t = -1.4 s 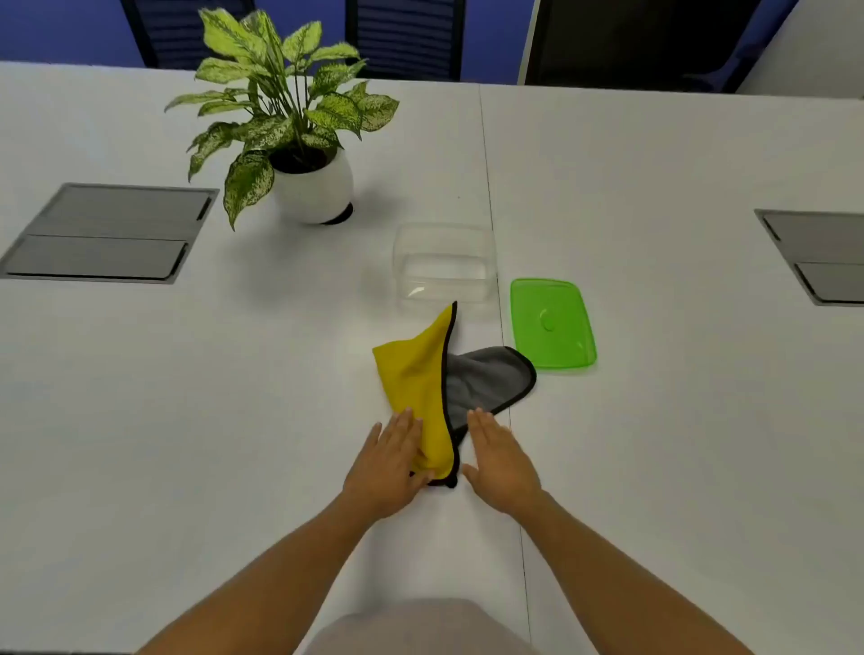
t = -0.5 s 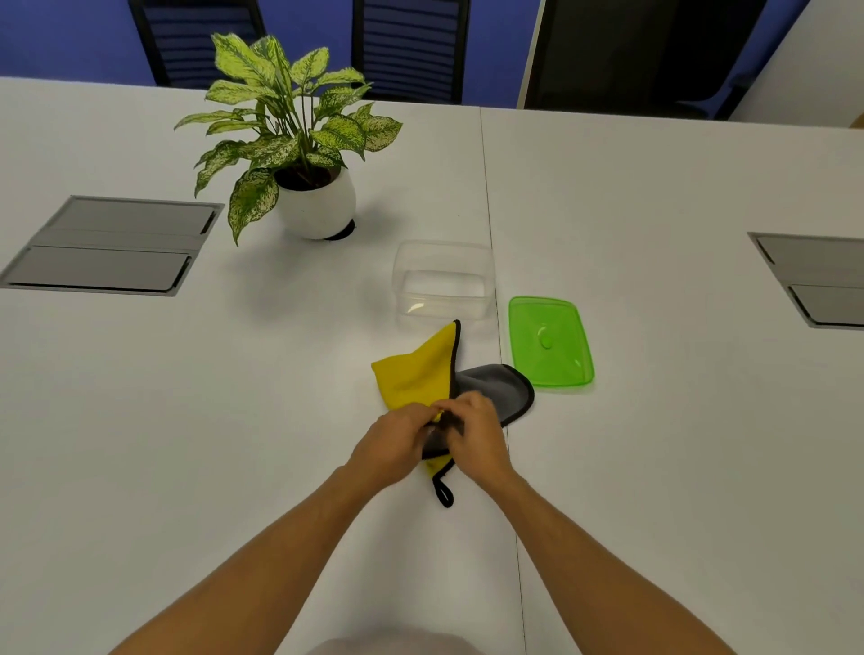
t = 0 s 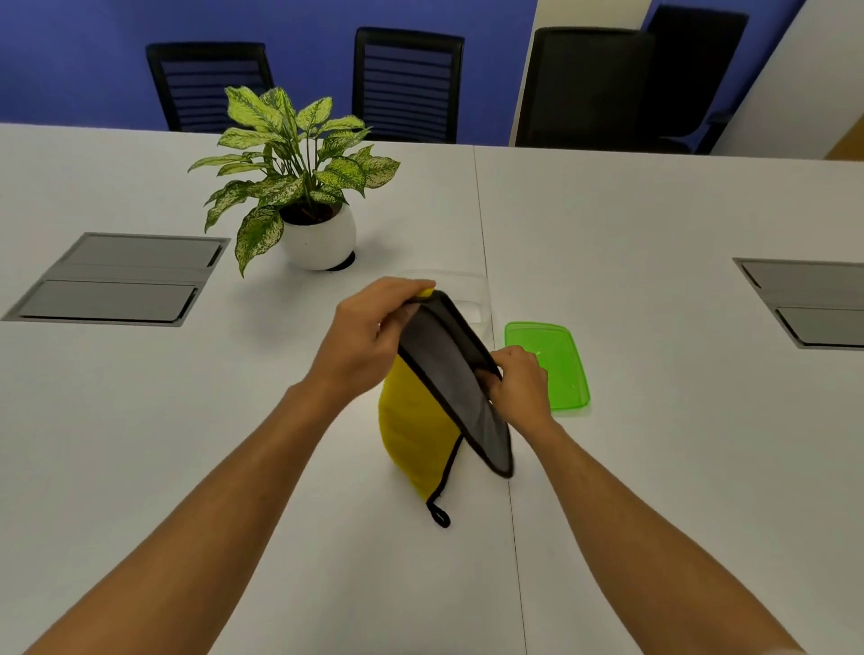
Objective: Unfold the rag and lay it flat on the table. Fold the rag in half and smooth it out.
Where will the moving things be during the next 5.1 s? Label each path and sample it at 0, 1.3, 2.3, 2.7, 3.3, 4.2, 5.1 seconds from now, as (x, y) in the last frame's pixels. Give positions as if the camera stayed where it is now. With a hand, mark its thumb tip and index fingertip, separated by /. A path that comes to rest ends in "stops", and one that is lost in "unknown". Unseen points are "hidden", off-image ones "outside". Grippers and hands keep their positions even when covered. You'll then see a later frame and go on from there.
yellow and grey rag: (439, 394) (440, 341) (428, 410) (427, 418) stops
left hand: (405, 301)/(425, 280) (273, 235)/(280, 232) (318, 394)/(328, 391) (331, 439)/(328, 429) (320, 420)/(325, 406) (337, 443)/(314, 441) (321, 436)/(325, 442)
right hand: (481, 370)/(479, 368) (612, 257)/(620, 250) (525, 413)/(526, 404) (528, 460)/(524, 452) (523, 468)/(527, 446) (511, 466)/(532, 462) (523, 448)/(514, 454)

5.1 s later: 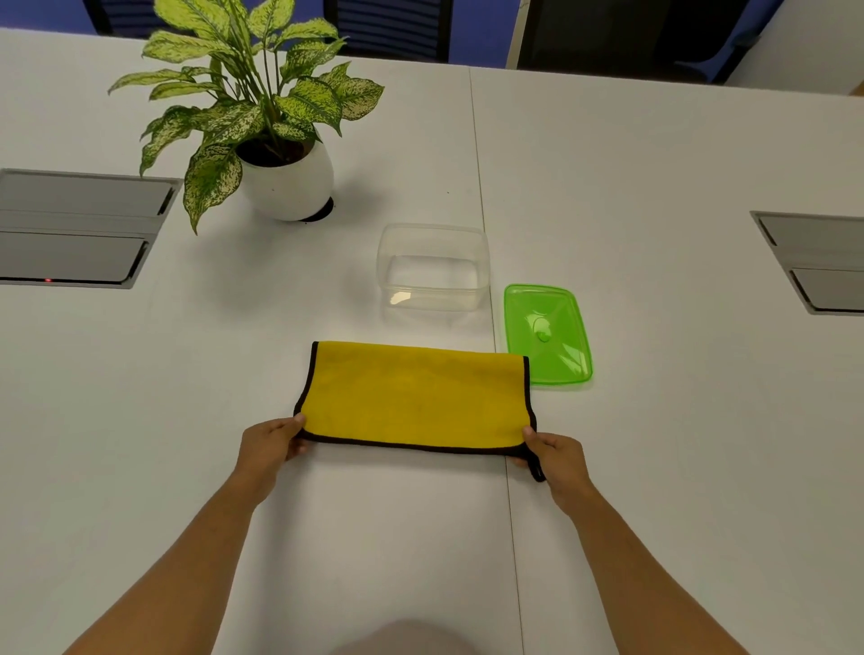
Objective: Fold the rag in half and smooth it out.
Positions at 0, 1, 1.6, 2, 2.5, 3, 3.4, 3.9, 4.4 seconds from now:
yellow and grey rag: (417, 397) (422, 335) (424, 430) (421, 438) (425, 426) (434, 426) (438, 406) (436, 401) (439, 345)
left hand: (302, 419)/(306, 425) (272, 295)/(265, 298) (293, 447)/(302, 445) (308, 463)/(298, 446) (429, 382)/(431, 353) (442, 371)/(442, 335) (412, 398)/(419, 367) (360, 401)/(372, 392) (366, 357)/(374, 341)
right hand: (524, 431)/(514, 437) (569, 311)/(576, 310) (543, 457)/(539, 453) (534, 467)/(531, 462) (455, 385)/(449, 355) (449, 374)/(438, 360) (454, 367)/(462, 369) (486, 370)/(492, 372) (498, 347)/(501, 340)

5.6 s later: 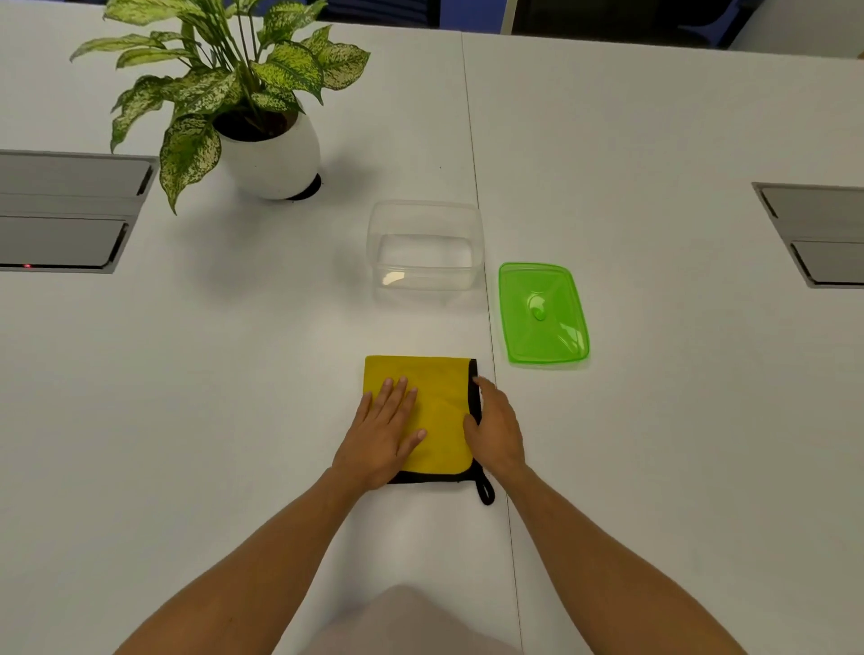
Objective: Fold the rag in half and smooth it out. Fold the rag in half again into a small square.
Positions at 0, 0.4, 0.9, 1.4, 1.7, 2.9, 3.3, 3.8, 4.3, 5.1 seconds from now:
left hand: (422, 430)/(410, 384) (425, 435)/(408, 391) (402, 406)/(390, 375) (388, 406)/(370, 394) (385, 402)/(374, 389) (387, 399)/(383, 400) (369, 409)/(379, 398) (391, 431)/(394, 410) (422, 443)/(415, 401) (406, 426)/(363, 376)
right hand: (473, 416)/(478, 381) (457, 402)/(468, 366) (458, 399)/(473, 363) (464, 420)/(469, 411) (462, 410)/(461, 396) (470, 401)/(468, 399) (472, 415)/(469, 397) (480, 433)/(463, 397) (432, 432)/(438, 393) (447, 422)/(485, 391)

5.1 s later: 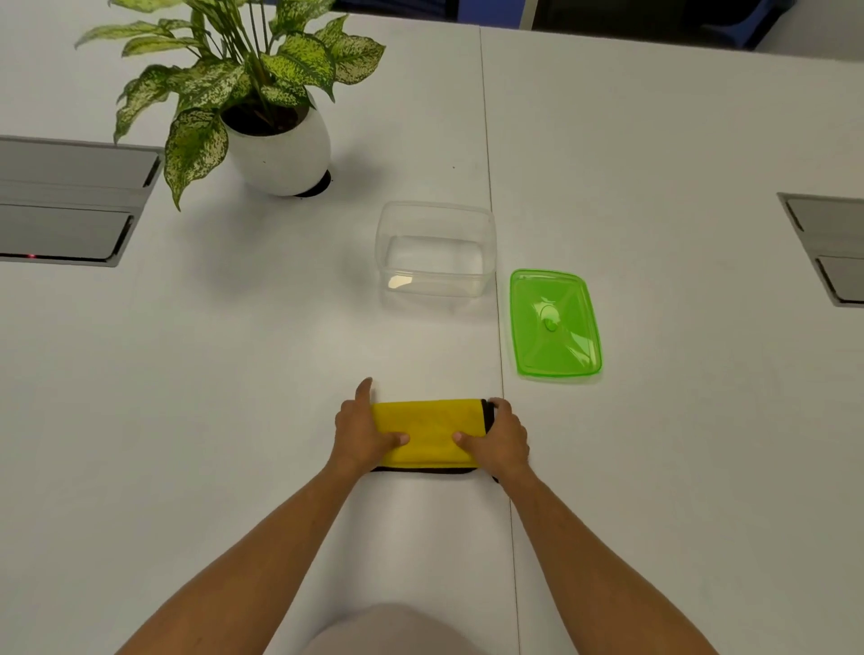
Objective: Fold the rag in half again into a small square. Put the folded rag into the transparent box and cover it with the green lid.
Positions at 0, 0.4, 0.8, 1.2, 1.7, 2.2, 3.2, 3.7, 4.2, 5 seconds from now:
yellow and grey rag: (431, 434) (431, 432) (434, 339) (442, 245) (439, 261) (439, 295) (437, 291) (430, 287) stops
green plastic lid: (553, 324) (553, 324) (553, 324) (553, 324) (553, 324) (553, 324) (553, 324) (554, 328) (550, 303) (437, 265)
left hand: (410, 438)/(367, 383) (405, 433)/(388, 416) (404, 315)/(383, 290) (402, 222)/(398, 194) (398, 255)/(409, 223) (401, 286)/(410, 255) (392, 263)/(398, 259) (367, 260)/(371, 264) (375, 266)/(373, 265) (365, 273)/(375, 269)
right hand: (452, 435)/(492, 404) (468, 435)/(488, 419) (485, 321)/(507, 296) (495, 228)/(490, 200) (480, 242)/(474, 220) (486, 268)/(478, 260) (483, 252)/(479, 240) (544, 344)/(602, 343) (560, 314)/(592, 311) (477, 300)/(447, 261)

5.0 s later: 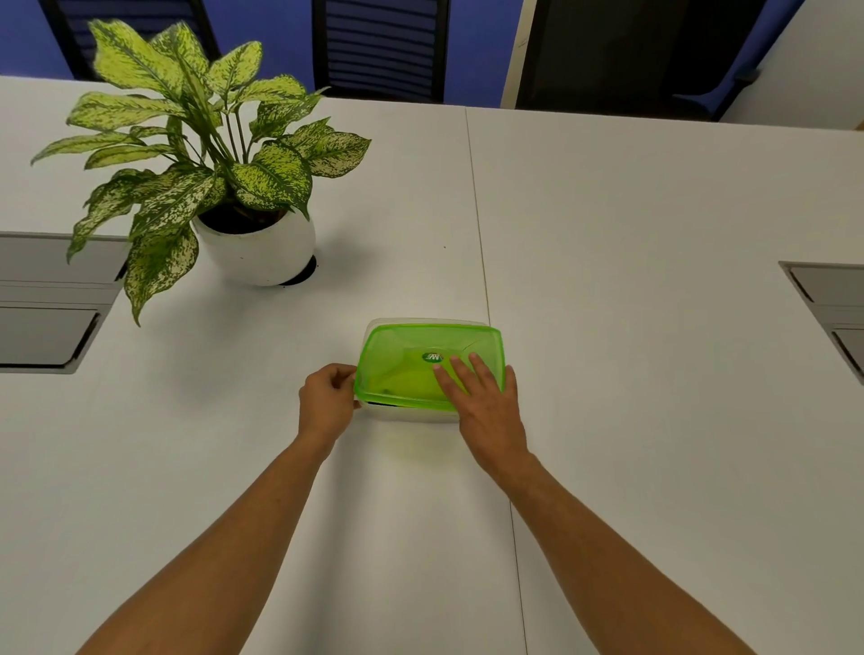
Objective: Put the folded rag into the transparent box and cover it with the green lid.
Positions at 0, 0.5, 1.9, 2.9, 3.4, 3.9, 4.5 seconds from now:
yellow and grey rag: (419, 382) (419, 382) (419, 382) (419, 382) (419, 382) (425, 372) (430, 362)
green plastic lid: (431, 365) (429, 364) (428, 360) (428, 355) (428, 355) (429, 355) (434, 345)
transparent plastic box: (429, 375) (429, 375) (429, 375) (429, 375) (429, 375) (431, 355) (437, 351)
left hand: (350, 378)/(361, 374) (361, 364)/(360, 360) (378, 342)/(371, 313) (375, 320)/(371, 311) (374, 319)/(370, 310) (366, 350)/(352, 346) (377, 343)/(363, 342)
right hand: (476, 407)/(441, 365) (432, 415)/(443, 358) (441, 365)/(463, 336) (461, 336)/(482, 306) (459, 333)/(484, 309) (467, 358)/(486, 326) (471, 370)/(494, 339)

